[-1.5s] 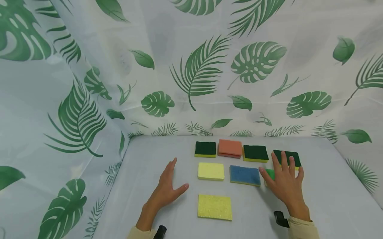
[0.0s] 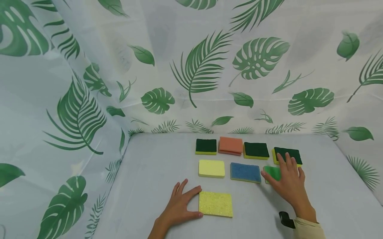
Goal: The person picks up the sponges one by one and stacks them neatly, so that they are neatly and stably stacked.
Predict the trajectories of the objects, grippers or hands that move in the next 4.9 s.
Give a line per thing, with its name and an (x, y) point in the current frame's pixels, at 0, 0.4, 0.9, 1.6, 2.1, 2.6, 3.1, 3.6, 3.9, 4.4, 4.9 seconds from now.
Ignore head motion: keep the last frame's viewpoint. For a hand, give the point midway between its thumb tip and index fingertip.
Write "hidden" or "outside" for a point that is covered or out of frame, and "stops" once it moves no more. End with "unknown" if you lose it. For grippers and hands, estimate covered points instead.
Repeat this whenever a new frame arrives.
light green-topped sponge: (278, 175) (278, 175) (278, 175) (278, 175) (278, 175) (278, 175) (280, 176) (281, 176) (286, 178) (286, 179) (276, 178)
right hand: (276, 162) (281, 167) (292, 170) (295, 174) (295, 175) (295, 175) (295, 175) (295, 176) (299, 176) (299, 178) (289, 177)

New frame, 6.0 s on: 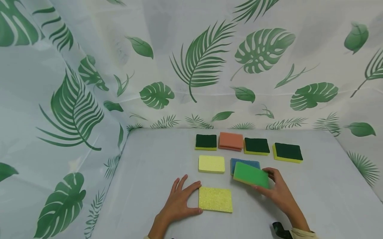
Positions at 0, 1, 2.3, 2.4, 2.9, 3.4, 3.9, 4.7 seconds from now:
light green-topped sponge: (251, 176) (227, 184) (215, 197) stops
right hand: (264, 176) (238, 183) (227, 198) (227, 198) (226, 198) (225, 195) (235, 187) (251, 174)

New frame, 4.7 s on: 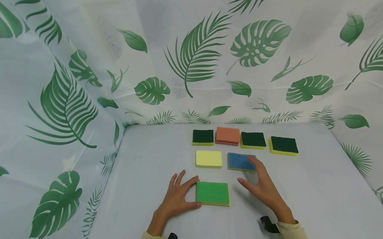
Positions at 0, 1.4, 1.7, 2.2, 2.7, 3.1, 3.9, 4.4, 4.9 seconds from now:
right hand: (248, 168) (258, 162) (259, 162) (257, 163) (256, 164) (255, 162) (257, 163) (258, 163) (261, 164)

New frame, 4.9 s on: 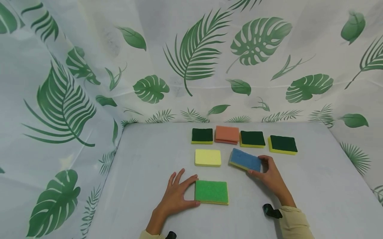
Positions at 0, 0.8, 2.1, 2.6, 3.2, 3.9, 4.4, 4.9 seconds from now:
blue-topped sponge: (245, 161) (247, 161) (236, 164) (228, 167) (221, 172) (216, 182) (213, 187) (212, 189)
right hand: (260, 163) (261, 163) (250, 165) (243, 168) (235, 173) (229, 182) (226, 186) (226, 187)

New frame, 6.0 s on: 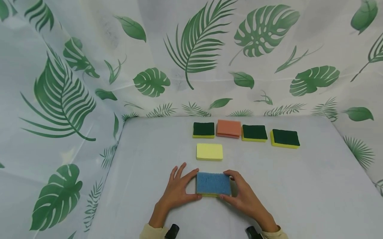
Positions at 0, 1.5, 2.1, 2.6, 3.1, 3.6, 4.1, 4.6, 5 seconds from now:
right hand: (227, 183) (228, 183) (237, 170) (249, 162) (254, 159) (253, 154) (246, 150) (235, 148) (230, 149)

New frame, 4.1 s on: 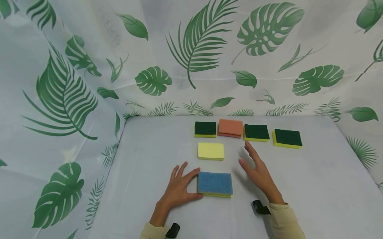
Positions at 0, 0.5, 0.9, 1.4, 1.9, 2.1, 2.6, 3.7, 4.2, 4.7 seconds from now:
right hand: (248, 150) (237, 148) (232, 149) (227, 150) stops

